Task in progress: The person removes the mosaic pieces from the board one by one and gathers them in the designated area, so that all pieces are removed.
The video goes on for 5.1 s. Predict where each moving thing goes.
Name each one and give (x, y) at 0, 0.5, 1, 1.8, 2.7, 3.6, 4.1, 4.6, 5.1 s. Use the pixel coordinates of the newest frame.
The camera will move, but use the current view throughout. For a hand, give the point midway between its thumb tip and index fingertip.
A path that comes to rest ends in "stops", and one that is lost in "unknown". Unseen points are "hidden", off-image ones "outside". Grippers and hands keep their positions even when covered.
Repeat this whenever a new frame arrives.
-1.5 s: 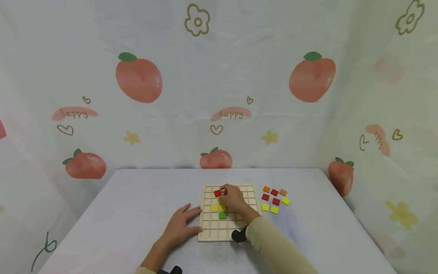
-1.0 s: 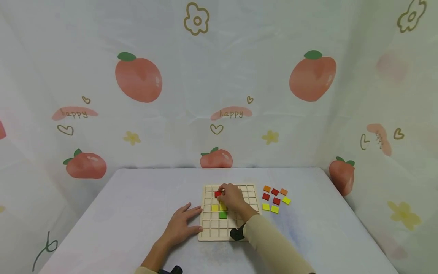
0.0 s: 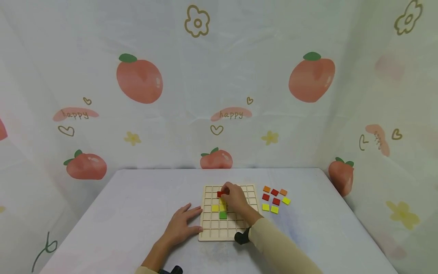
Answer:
red square mosaic tile: (220, 194) (234, 193) (251, 192) (275, 198) (284, 209) stops
right hand: (220, 195) (233, 194) (251, 193) (276, 198) (284, 210) (273, 195) (258, 191) (242, 194) (230, 196)

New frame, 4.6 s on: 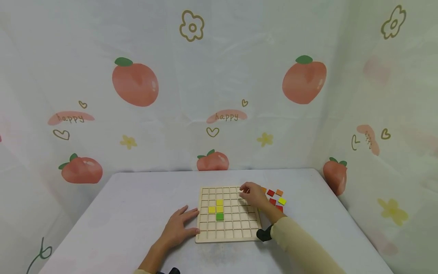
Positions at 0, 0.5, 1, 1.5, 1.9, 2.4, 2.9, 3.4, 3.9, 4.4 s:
yellow square mosaic tile: (220, 203) (220, 203) (220, 203) (220, 202) (220, 202) (220, 203) (229, 202) (245, 198) (261, 193) (274, 192)
right hand: (238, 194) (227, 197) (219, 202) (218, 204) (218, 203) (217, 203) (227, 200) (243, 198) (259, 193) (273, 192)

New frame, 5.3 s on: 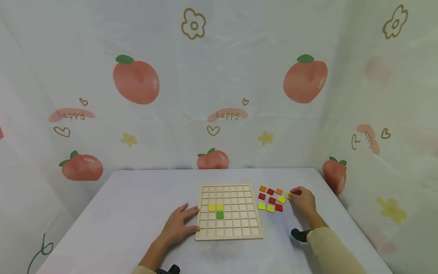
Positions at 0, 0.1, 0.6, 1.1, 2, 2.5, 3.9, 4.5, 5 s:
yellow square mosaic tile: (220, 208) (220, 208) (220, 208) (220, 208) (220, 208) (220, 208) (220, 208) (223, 205) (236, 197)
right hand: (291, 195) (290, 195) (286, 192) (265, 186) (236, 192) (222, 200) (218, 209) (218, 207) (233, 197)

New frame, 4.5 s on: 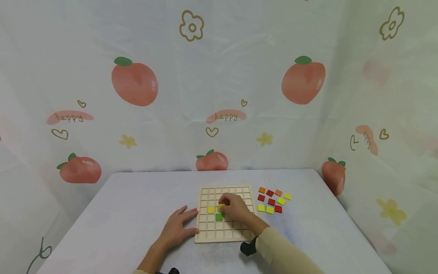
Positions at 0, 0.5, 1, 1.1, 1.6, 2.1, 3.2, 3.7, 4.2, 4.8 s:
yellow square mosaic tile: (222, 207) (235, 198) (248, 194) (250, 194) (260, 197) (270, 200) (288, 202) stops
right hand: (217, 208) (232, 198) (244, 194) (247, 194) (257, 197) (267, 200) (287, 204) (289, 202) (277, 196) (261, 196)

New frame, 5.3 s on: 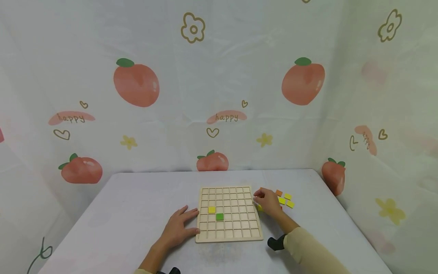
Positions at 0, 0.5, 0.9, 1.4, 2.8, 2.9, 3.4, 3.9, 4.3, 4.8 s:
green square mosaic tile: (220, 217) (220, 217) (220, 217) (220, 217) (220, 216) (220, 217) (220, 216) (227, 211) (237, 201) (251, 192)
right hand: (253, 200) (244, 201) (235, 205) (228, 210) (218, 219) (217, 219) (215, 219) (222, 212) (232, 203) (246, 194)

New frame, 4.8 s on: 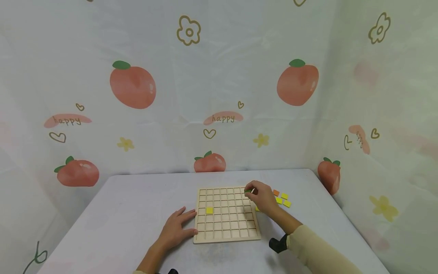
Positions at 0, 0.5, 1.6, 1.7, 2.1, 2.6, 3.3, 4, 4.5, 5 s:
green square mosaic tile: (248, 192) (262, 192) (283, 208) stops
right hand: (244, 194) (258, 195) (283, 207) (284, 209) (285, 211) (285, 209) (274, 202) (255, 200) (240, 202) (223, 204)

